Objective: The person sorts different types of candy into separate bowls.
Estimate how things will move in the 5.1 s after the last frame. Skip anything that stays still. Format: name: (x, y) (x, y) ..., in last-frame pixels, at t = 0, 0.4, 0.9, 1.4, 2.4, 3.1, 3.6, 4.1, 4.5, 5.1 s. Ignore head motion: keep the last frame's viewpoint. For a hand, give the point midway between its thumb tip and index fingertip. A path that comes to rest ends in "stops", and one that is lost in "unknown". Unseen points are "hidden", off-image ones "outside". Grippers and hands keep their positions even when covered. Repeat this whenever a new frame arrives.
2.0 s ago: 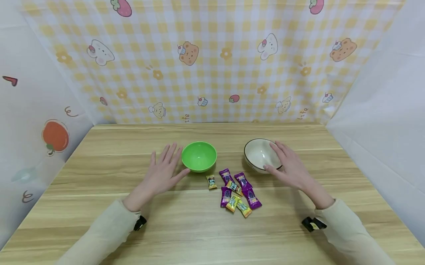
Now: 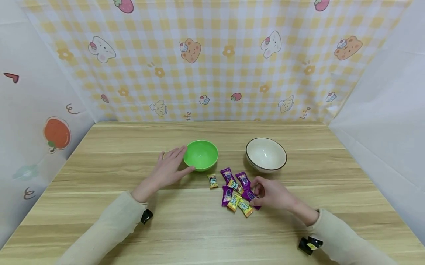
purple wrapped candy: (252, 198) (251, 198) (251, 198) (254, 195) (242, 170) (229, 160) (221, 152) (214, 150) (199, 160) (199, 160)
right hand: (249, 198) (249, 198) (247, 197) (249, 190) (239, 166) (224, 154) (217, 147) (210, 145) (214, 144) (222, 160)

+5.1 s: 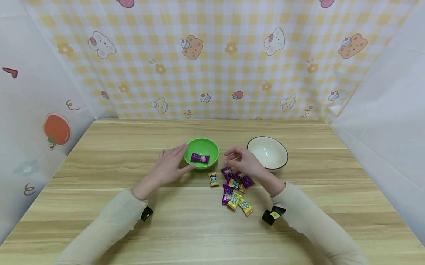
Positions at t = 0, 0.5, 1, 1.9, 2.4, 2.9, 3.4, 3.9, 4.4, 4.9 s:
purple wrapped candy: (228, 174) (228, 174) (226, 175) (225, 174) (226, 165) (220, 153) (215, 146) (205, 156) stops
right hand: (223, 159) (225, 167) (223, 173) (223, 174) (222, 165) (216, 152) (211, 146) (214, 146) (224, 155) (232, 170)

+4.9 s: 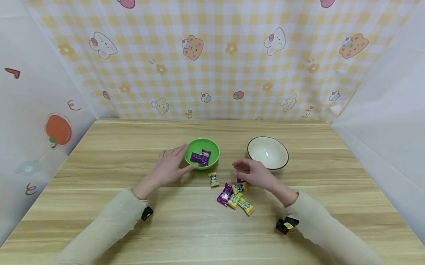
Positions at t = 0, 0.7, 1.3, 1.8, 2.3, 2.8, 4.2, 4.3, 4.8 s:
purple wrapped candy: (241, 179) (243, 181) (246, 183) (245, 183) (240, 176) (233, 163) (198, 158) stops
right hand: (232, 170) (240, 177) (241, 186) (238, 182) (235, 174) (228, 158) (211, 145) (212, 146) (220, 159)

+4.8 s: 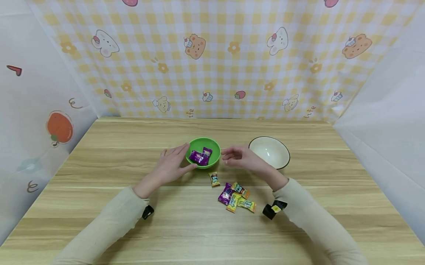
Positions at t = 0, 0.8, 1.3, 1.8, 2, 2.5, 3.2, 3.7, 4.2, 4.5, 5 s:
purple wrapped candy: (226, 194) (226, 194) (226, 195) (226, 194) (226, 194) (228, 193) (229, 185) (228, 172) (223, 155) (220, 150) (207, 155)
right hand: (221, 159) (224, 184) (222, 192) (224, 196) (225, 195) (224, 195) (225, 188) (223, 172) (218, 154) (216, 149) (212, 145)

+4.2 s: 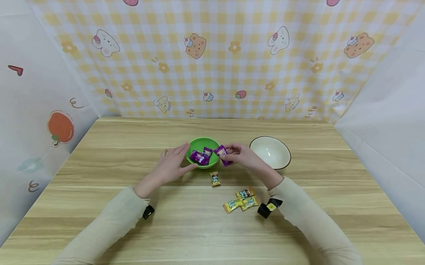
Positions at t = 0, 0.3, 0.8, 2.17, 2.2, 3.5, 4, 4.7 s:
purple wrapped candy: (224, 155) (220, 150) (207, 155) stops
right hand: (218, 154) (216, 149) (213, 145) (250, 148) (251, 148) unknown

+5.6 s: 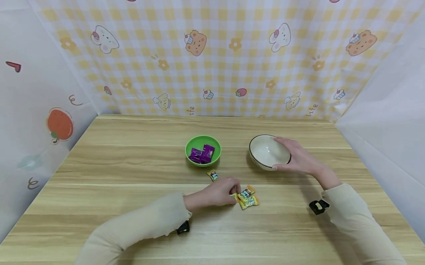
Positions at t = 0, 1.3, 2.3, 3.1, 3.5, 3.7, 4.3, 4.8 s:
yellow wrapped candy: (235, 198) (240, 166) (268, 160) (267, 153) stops
left hand: (234, 199) (248, 160) (267, 148) (240, 170) (233, 177) (232, 179) (243, 188) (246, 196)

